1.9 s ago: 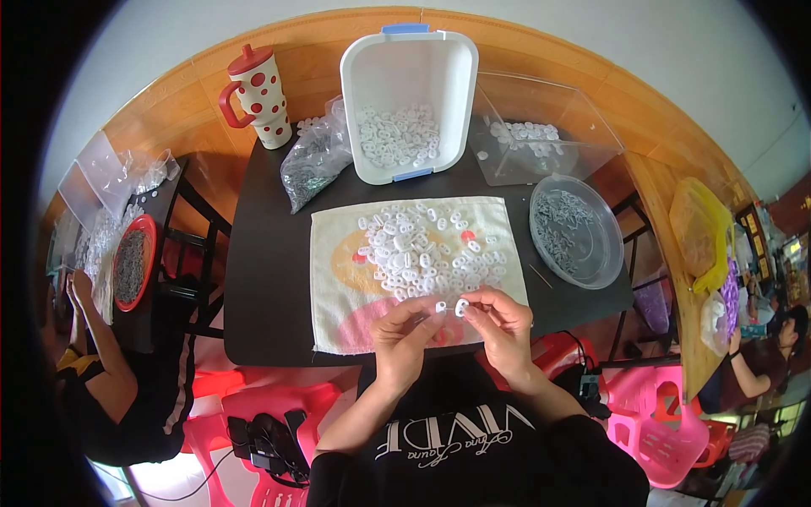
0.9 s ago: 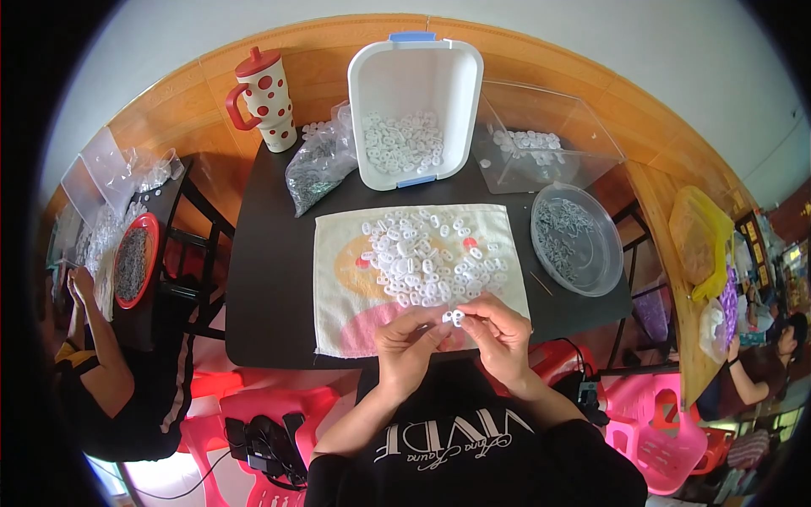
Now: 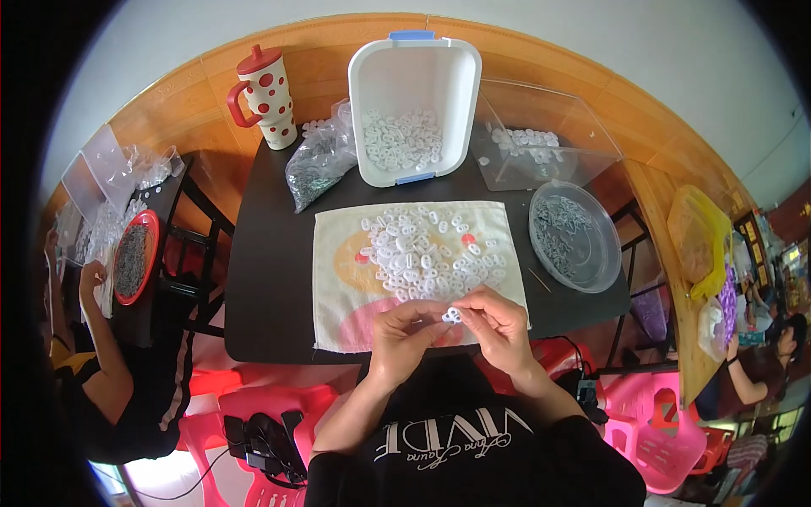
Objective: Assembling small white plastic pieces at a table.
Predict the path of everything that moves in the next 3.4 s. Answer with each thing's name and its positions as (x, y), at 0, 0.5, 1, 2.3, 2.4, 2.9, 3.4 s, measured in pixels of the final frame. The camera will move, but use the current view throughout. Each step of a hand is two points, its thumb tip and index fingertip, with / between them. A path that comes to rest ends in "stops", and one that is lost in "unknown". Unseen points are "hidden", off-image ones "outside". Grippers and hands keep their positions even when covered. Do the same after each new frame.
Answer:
left hand: (445, 327)/(447, 307) (448, 325)/(449, 307) (448, 324)/(448, 309) (425, 320)/(442, 295) stops
right hand: (464, 313)/(456, 303) (463, 313)/(459, 303) (463, 314)/(456, 307) (457, 322)/(448, 315) (459, 331)/(454, 325) (449, 346)/(448, 339) (451, 338)/(448, 331)

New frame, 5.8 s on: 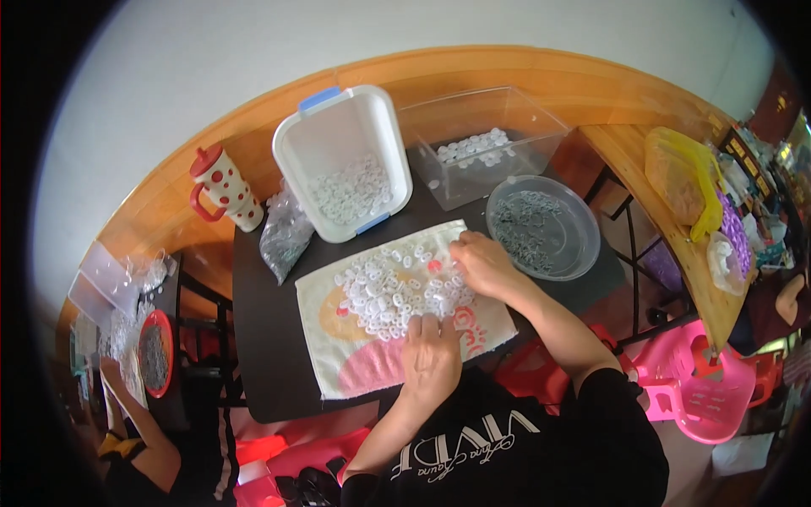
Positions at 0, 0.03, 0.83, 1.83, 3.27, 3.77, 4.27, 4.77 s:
left hand: (452, 338)/(451, 327) (450, 337)/(449, 327) (441, 350)/(449, 338) unknown
right hand: (462, 262)/(459, 256) (462, 262)/(459, 257) (535, 224)/(532, 222) (539, 220)/(534, 219) (543, 221)/(542, 224) (545, 215)/(544, 219) (534, 226)/(535, 228) (451, 364)/(447, 359)

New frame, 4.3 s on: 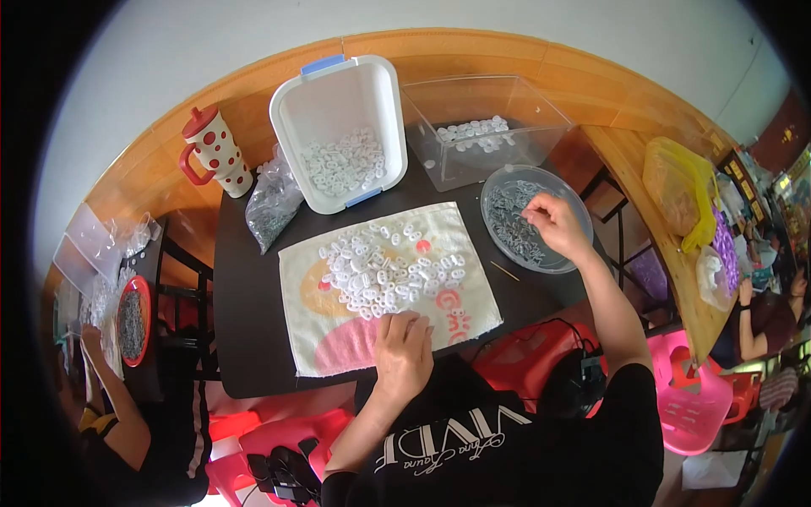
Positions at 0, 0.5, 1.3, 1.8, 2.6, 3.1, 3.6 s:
small metal spring: (523, 217) hidden hidden (417, 321) (412, 320) (414, 321) hidden
small white plastic insert: hidden (454, 310) (446, 315) (441, 318) (415, 320) stops
left hand: (425, 331)/(426, 322) (423, 349)/(425, 343) (400, 323)/(411, 319) (403, 321)/(411, 316) (402, 323)/(408, 317) (401, 322)/(407, 317) (410, 322)/(416, 318)
right hand: (528, 217)/(529, 219) (433, 349)/(430, 343) (469, 314)/(460, 309) (445, 323)/(444, 315) (425, 319)/(425, 316) stops

